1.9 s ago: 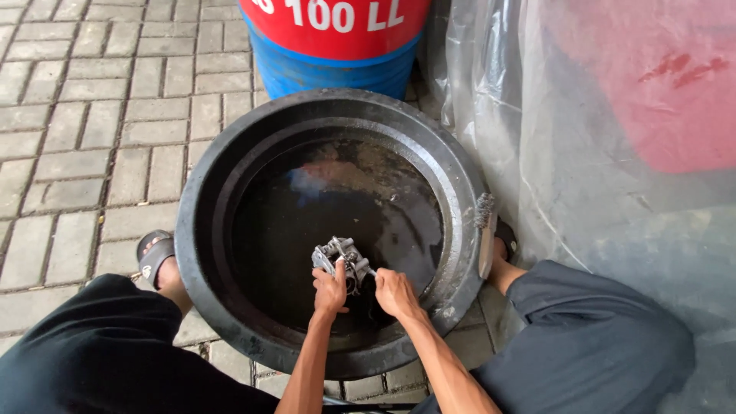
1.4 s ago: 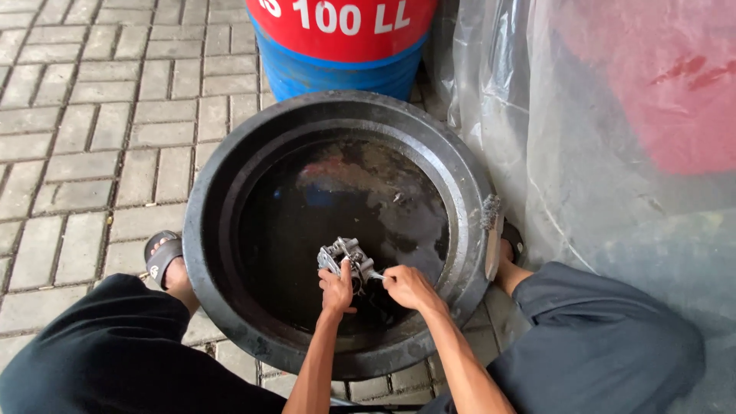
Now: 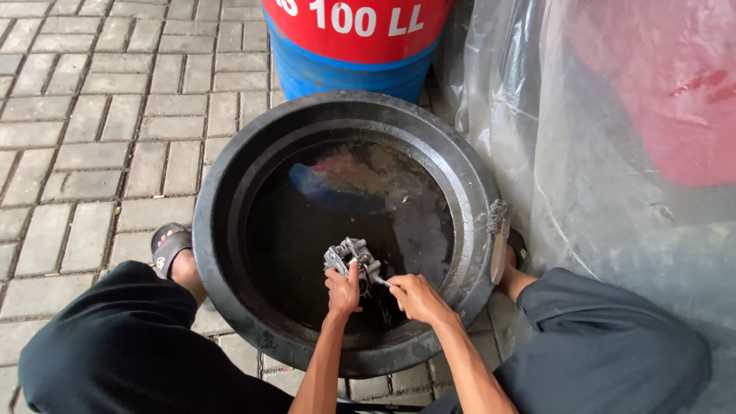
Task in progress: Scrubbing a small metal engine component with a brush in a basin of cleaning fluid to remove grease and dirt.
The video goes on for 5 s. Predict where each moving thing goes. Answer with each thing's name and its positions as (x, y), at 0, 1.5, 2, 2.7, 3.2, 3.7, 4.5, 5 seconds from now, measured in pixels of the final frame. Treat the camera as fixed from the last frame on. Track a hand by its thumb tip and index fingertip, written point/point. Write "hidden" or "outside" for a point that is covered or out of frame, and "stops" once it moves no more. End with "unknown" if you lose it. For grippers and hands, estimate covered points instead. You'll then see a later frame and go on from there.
small gray toothbrush: (384, 283) (388, 272) (394, 267) (388, 275) (392, 274) (388, 270) (397, 268) (385, 277)
right hand: (393, 288)/(388, 287) (397, 277)/(391, 275) (402, 273)/(395, 268) (393, 276)/(389, 273) (401, 277)/(394, 273) (397, 276)/(390, 271) (405, 272)/(399, 269) (391, 279)/(385, 276)

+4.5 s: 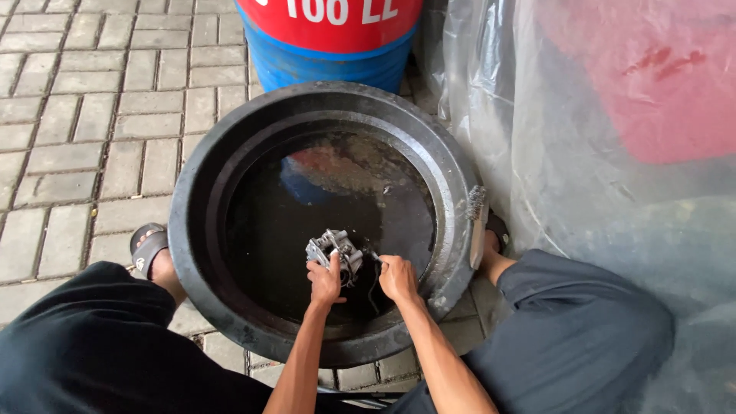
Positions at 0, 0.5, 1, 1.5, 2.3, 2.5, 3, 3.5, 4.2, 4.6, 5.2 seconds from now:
small gray toothbrush: (378, 259) (365, 268) (382, 258) (369, 257) (364, 266) stops
right hand: (386, 262)/(380, 259) (371, 269)/(366, 266) (389, 263)/(380, 259) (380, 259)/(372, 257) (371, 274)/(364, 268) (371, 277)/(362, 271) (372, 276)/(364, 267) (373, 272)/(365, 263) stops

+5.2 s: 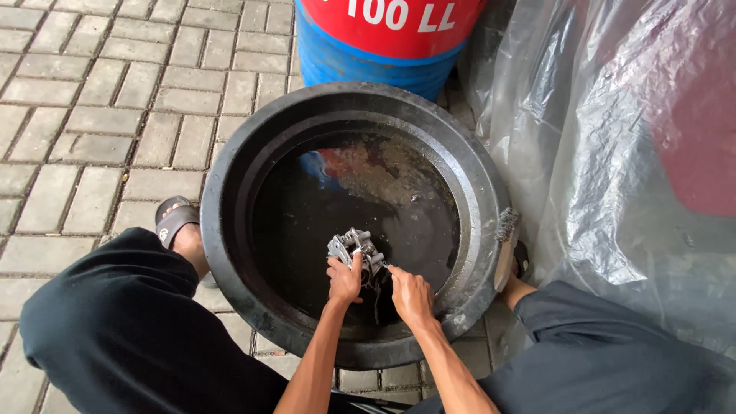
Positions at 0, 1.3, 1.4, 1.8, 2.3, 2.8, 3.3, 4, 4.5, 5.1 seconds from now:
small gray toothbrush: (388, 267) (387, 267) (381, 271) (383, 270) (382, 270) (382, 291) (385, 282) (414, 293) (407, 291) (407, 292)
left hand: (362, 250)/(342, 260) (362, 250)/(342, 260) (363, 249)/(341, 260) (364, 251)/(341, 260) (364, 255)/(342, 262) (365, 253)/(343, 262) (363, 263)/(342, 266) (374, 267)/(352, 266) (370, 264)/(352, 268) (371, 259)/(350, 264)
right hand: (396, 276)/(389, 267) (393, 277)/(386, 269) (388, 281)/(379, 272) (389, 279)/(382, 271) (392, 275)/(384, 274) (386, 293)/(380, 295) (391, 283)/(385, 286) (419, 299)/(421, 302) (413, 294)/(414, 300) (423, 286)/(412, 290)

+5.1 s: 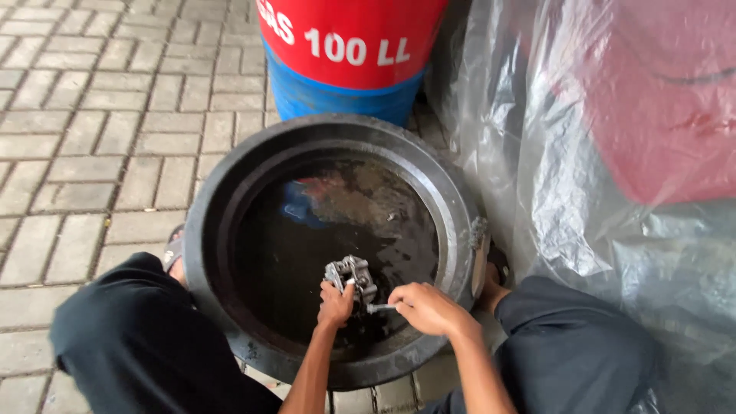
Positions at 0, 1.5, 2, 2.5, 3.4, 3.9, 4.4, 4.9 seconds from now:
small gray toothbrush: (385, 306) (400, 317) (399, 315) (388, 302) (376, 318) (368, 300) (369, 295) (372, 308)
left hand: (354, 280)/(335, 287) (351, 285)/(333, 288) (354, 284)/(335, 289) (354, 289)/(338, 287) (359, 289)/(345, 289) (338, 276)/(325, 283) (346, 279)/(331, 285) (348, 282)/(332, 285)
right hand: (399, 299)/(390, 304) (407, 310)/(425, 329) (409, 310)/(418, 328) (406, 316)/(394, 309) (387, 326)/(380, 329) (377, 304)/(373, 307) (375, 302)/(369, 306) (383, 320)/(378, 318)

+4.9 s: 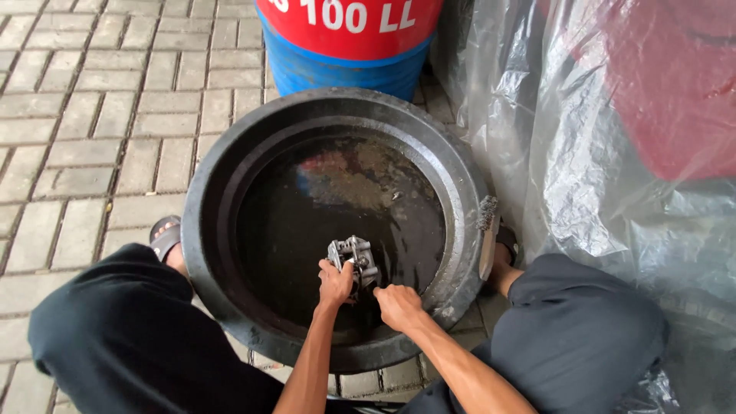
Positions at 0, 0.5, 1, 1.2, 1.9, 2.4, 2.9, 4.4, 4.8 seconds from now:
small gray toothbrush: (375, 289) (376, 283) (377, 281) (373, 281) (376, 280) (394, 265) (381, 278) (383, 270) (386, 268)
right hand: (385, 300)/(381, 299) (380, 288)/(376, 297) (379, 293)/(378, 293) (379, 294)/(377, 294) (376, 291)/(376, 290) (391, 276)/(390, 274) (387, 279)/(391, 292) (387, 271)/(391, 285) (390, 271)/(390, 283)

